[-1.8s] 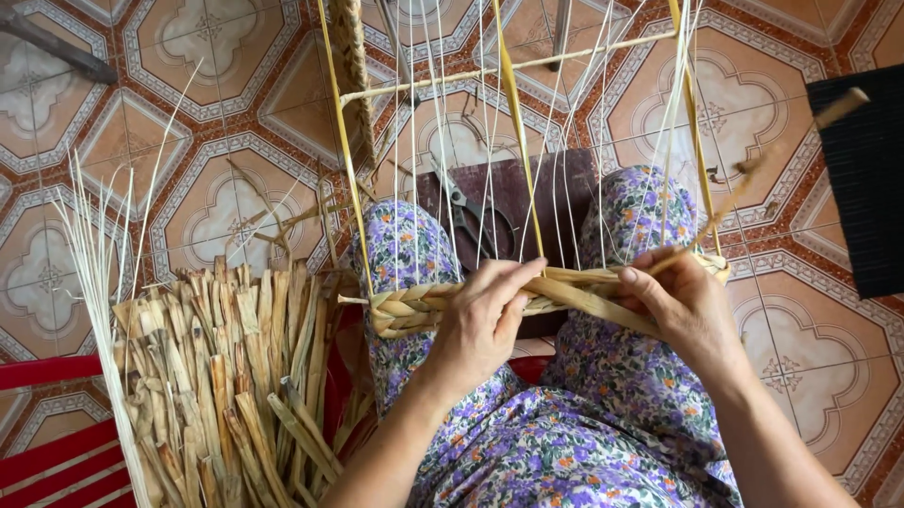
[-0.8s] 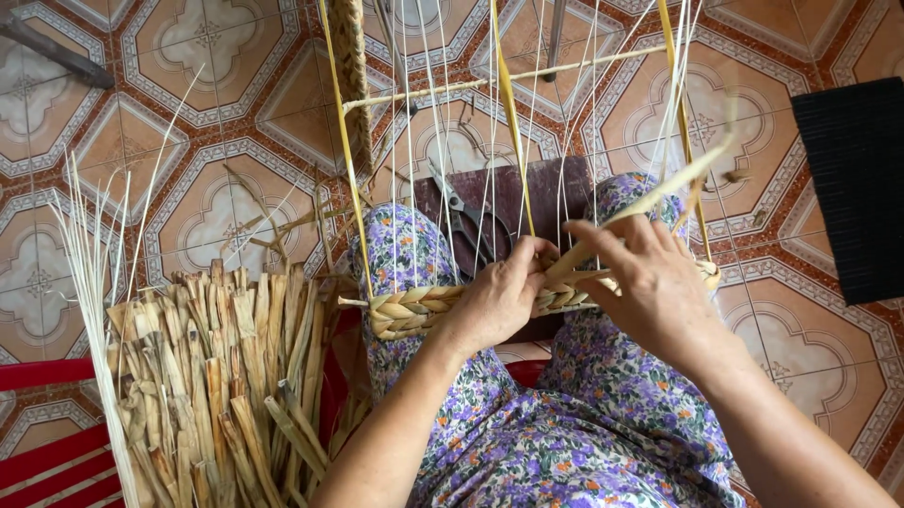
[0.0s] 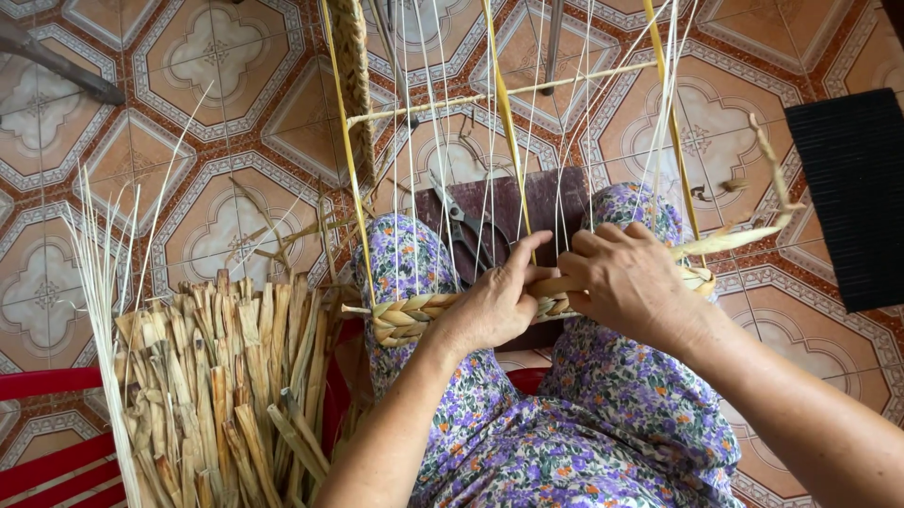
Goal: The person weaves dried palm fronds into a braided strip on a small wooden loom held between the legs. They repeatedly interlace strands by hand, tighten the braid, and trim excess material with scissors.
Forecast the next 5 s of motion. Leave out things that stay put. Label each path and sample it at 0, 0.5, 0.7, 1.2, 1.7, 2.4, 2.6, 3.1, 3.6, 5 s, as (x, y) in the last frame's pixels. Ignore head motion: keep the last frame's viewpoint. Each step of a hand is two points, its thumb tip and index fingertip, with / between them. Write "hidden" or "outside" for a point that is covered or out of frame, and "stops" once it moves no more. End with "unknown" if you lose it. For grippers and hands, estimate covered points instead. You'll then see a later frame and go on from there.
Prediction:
thick pale palm strand: (713, 244) (722, 162) (684, 178) (690, 211) (775, 317) (759, 296) (782, 333) (622, 307) (668, 317) (704, 266)
thin brown palm strand: (703, 209) (715, 209) (695, 245) (654, 276) (616, 304) (597, 237) (658, 187) (589, 264) (619, 275) hidden
left hand: (523, 298)/(539, 227) (553, 269)/(547, 276) (541, 273)/(539, 272) (558, 260)/(556, 263) (559, 265)/(568, 257) (575, 268)/(568, 272) (559, 264)/(550, 264) (565, 271)/(567, 273) (567, 254)/(568, 266) (569, 279)/(570, 268)
right hand: (565, 290)/(572, 274) (573, 302)/(571, 279) (576, 267)/(563, 261) (609, 262)/(593, 266) (590, 278)/(627, 270) (602, 261)/(602, 250) (582, 269)/(581, 251) (606, 243)/(597, 240) (638, 279)/(665, 280) (587, 280)/(590, 262)

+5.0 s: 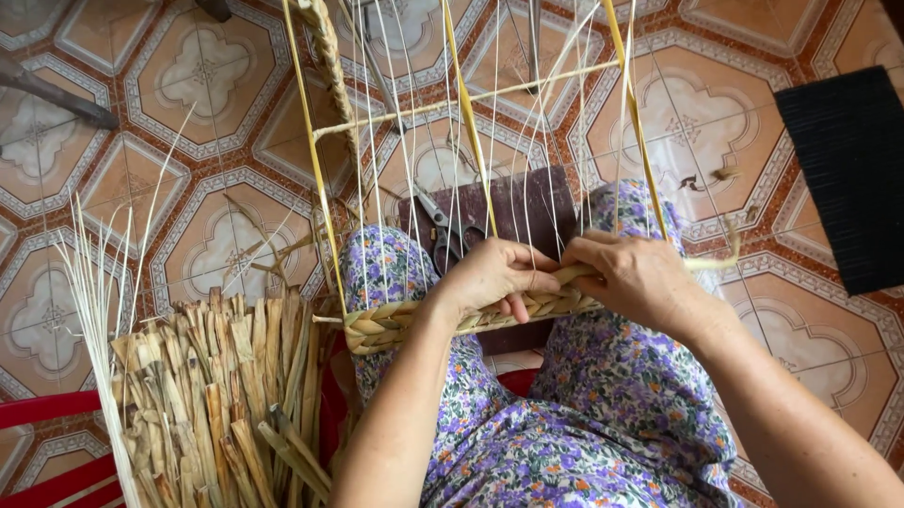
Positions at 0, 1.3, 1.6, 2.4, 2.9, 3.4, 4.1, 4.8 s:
thick pale palm strand: (685, 264) (707, 255) (735, 263) (618, 295) (629, 302) (622, 301) (632, 298) (604, 291)
thin brown palm strand: hidden (641, 345) (640, 345) (652, 364) (694, 280) (687, 239) (689, 294) (628, 391)
left hand: (554, 281)/(555, 270) (560, 270)/(564, 270) (562, 267)/(572, 266) (567, 269)/(545, 232) (583, 290)/(585, 274) (571, 282)/(571, 275) (555, 284)/(553, 239) (563, 317)/(566, 312)
right hand: (571, 281)/(573, 264) (596, 246)/(587, 247) (581, 285)/(590, 254) (596, 292)/(603, 280) (622, 278)/(603, 265) (621, 257)/(607, 256) (592, 291)/(595, 277) (529, 216)/(514, 211)

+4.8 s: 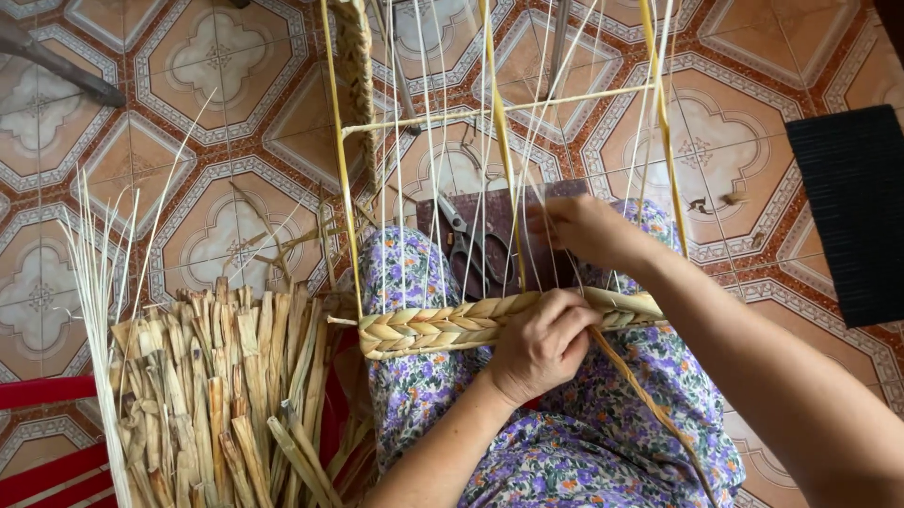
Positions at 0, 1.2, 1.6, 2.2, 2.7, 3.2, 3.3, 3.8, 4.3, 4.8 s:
black-handled scissors: (466, 234) (591, 184) (843, 311) (669, 357) (659, 354) (682, 251) (619, 216) (492, 215) (505, 228) (505, 228)
thick pale palm strand: (629, 301) (664, 311) (673, 307) (688, 312) (683, 308) (630, 295) (633, 295) (596, 288) (645, 295) (633, 287)
thin brown palm strand: (650, 402) (608, 430) (632, 405) (634, 408) (636, 405) (628, 393) (624, 391) (631, 381) (634, 385) (629, 277)
left hand: (584, 324)/(590, 319) (564, 320)/(573, 318) (591, 303)/(588, 291) (589, 294)/(583, 292) (591, 300)/(585, 296) (546, 284)/(546, 273) (543, 281)/(543, 272) (557, 283)/(557, 277) (563, 282)/(559, 266) (577, 266)/(573, 261)
right hand: (551, 222)/(535, 216) (623, 187)/(600, 162) (867, 322)/(880, 284) (676, 401)/(673, 333) (677, 398)/(669, 331) (682, 291)/(689, 239) (635, 245)/(630, 213) (527, 227)/(504, 194) (644, 186)/(637, 182) (645, 274)/(642, 264)

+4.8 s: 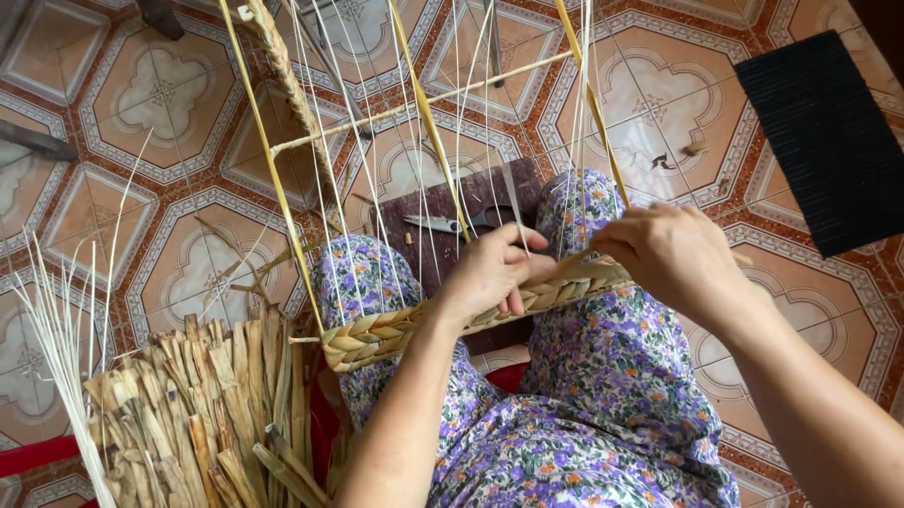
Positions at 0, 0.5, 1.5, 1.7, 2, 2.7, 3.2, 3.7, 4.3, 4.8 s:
thick pale palm strand: (593, 265) (578, 280) (596, 288) (596, 285) (605, 273) (597, 280) (588, 287) (640, 315) (622, 291) hidden
thin brown palm strand: (586, 257) (599, 209) (598, 272) (593, 266) (600, 255) (593, 260) (589, 266) (674, 296) hidden hidden
long tan palm strand: hidden hidden hidden hidden hidden (268, 358) (82, 188) (744, 272) (686, 287) (728, 279)
left hand: (537, 253)/(534, 249) (545, 262)/(547, 262) (559, 250)/(563, 253) (553, 246)/(556, 253) (467, 265)/(458, 237) (273, 376)/(271, 377) (83, 260)/(96, 250) (545, 278)/(544, 269) (563, 273)/(555, 270) (559, 283)/(550, 279)
right hand: (602, 251)/(599, 241) (565, 253)/(560, 233) (607, 285)/(616, 269) (620, 274)/(630, 264) (632, 260)/(641, 254) (626, 261)/(644, 271) (620, 266)/(630, 262) (845, 246)/(815, 254) (617, 271)/(612, 259) (561, 277)/(575, 266)

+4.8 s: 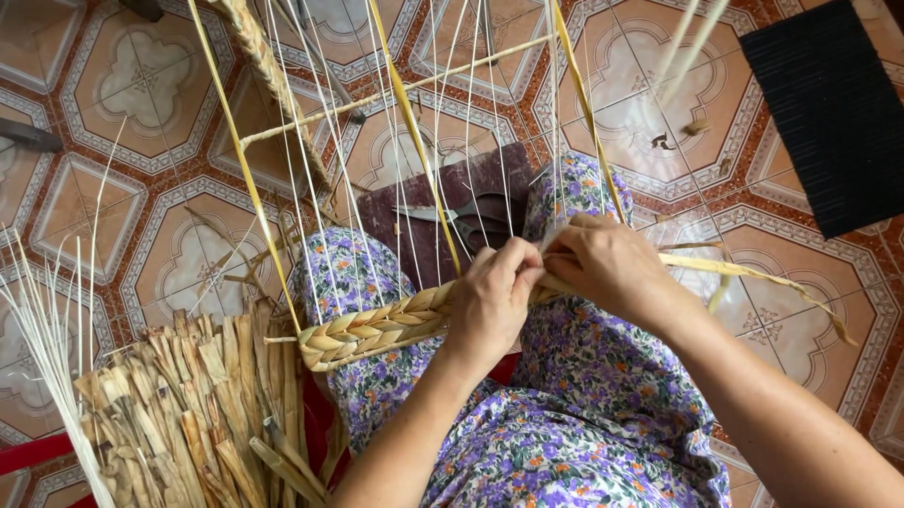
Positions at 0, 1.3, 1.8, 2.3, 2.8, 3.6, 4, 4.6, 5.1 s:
long tan palm strand: (713, 267) (655, 316) (651, 298) (606, 277) (747, 178) (727, 136) (790, 174) (644, 261) (622, 259)
left hand: (543, 273)/(533, 269) (551, 252)/(547, 254) (555, 243)/(558, 239) (566, 238)/(554, 237) (578, 251)/(566, 252) (562, 240)/(561, 240) (579, 246)/(584, 241) (571, 233)/(566, 229) (536, 239)/(536, 228)
right hand: (545, 267)/(560, 255) (613, 224)/(594, 232) (621, 250)/(645, 245) (613, 292)/(621, 269) (599, 247)/(588, 231) (663, 197)/(657, 200) (617, 232)/(615, 202) (621, 249)/(642, 248) (611, 256)/(620, 248)

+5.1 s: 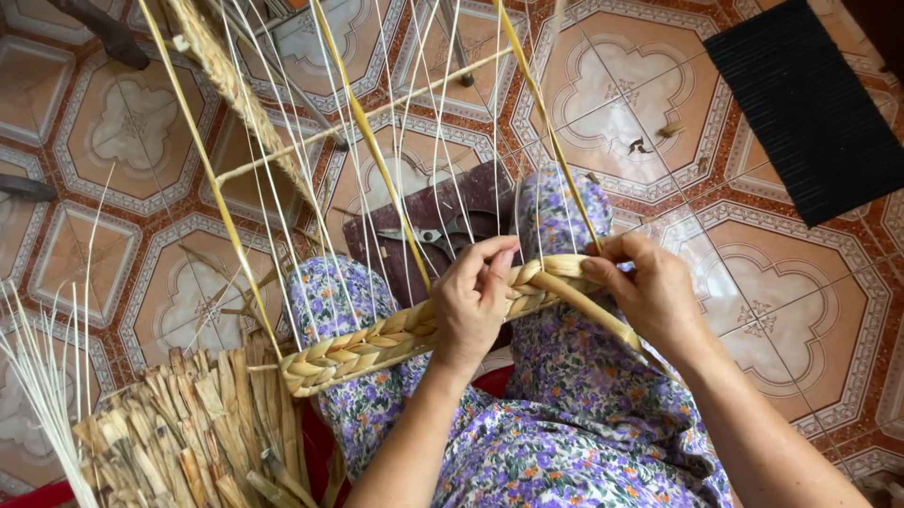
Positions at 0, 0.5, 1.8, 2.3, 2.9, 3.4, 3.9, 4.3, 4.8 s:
yellow weaving frame with white strings and braid: (394, 198) (406, 195) (413, 194) stops
long tan palm strand: (600, 268) (698, 256) (706, 222) (663, 244) (725, 227) (601, 264) (656, 303) (687, 331) (622, 277)
left hand: (511, 254)/(512, 243) (539, 250)/(539, 240) (545, 236)/(541, 220) (543, 231)/(537, 227) (563, 244)/(564, 243) (543, 243)/(549, 237) (573, 240)/(577, 221) (537, 209)/(531, 210) (569, 228)/(559, 214)
right hand: (589, 265)/(599, 257) (595, 243)/(605, 236) (580, 226)/(598, 221) (575, 300)/(589, 288) (585, 230)/(585, 218) (587, 190)/(582, 198) (582, 237)/(596, 214) (589, 231)/(596, 219) (589, 263)/(601, 263)

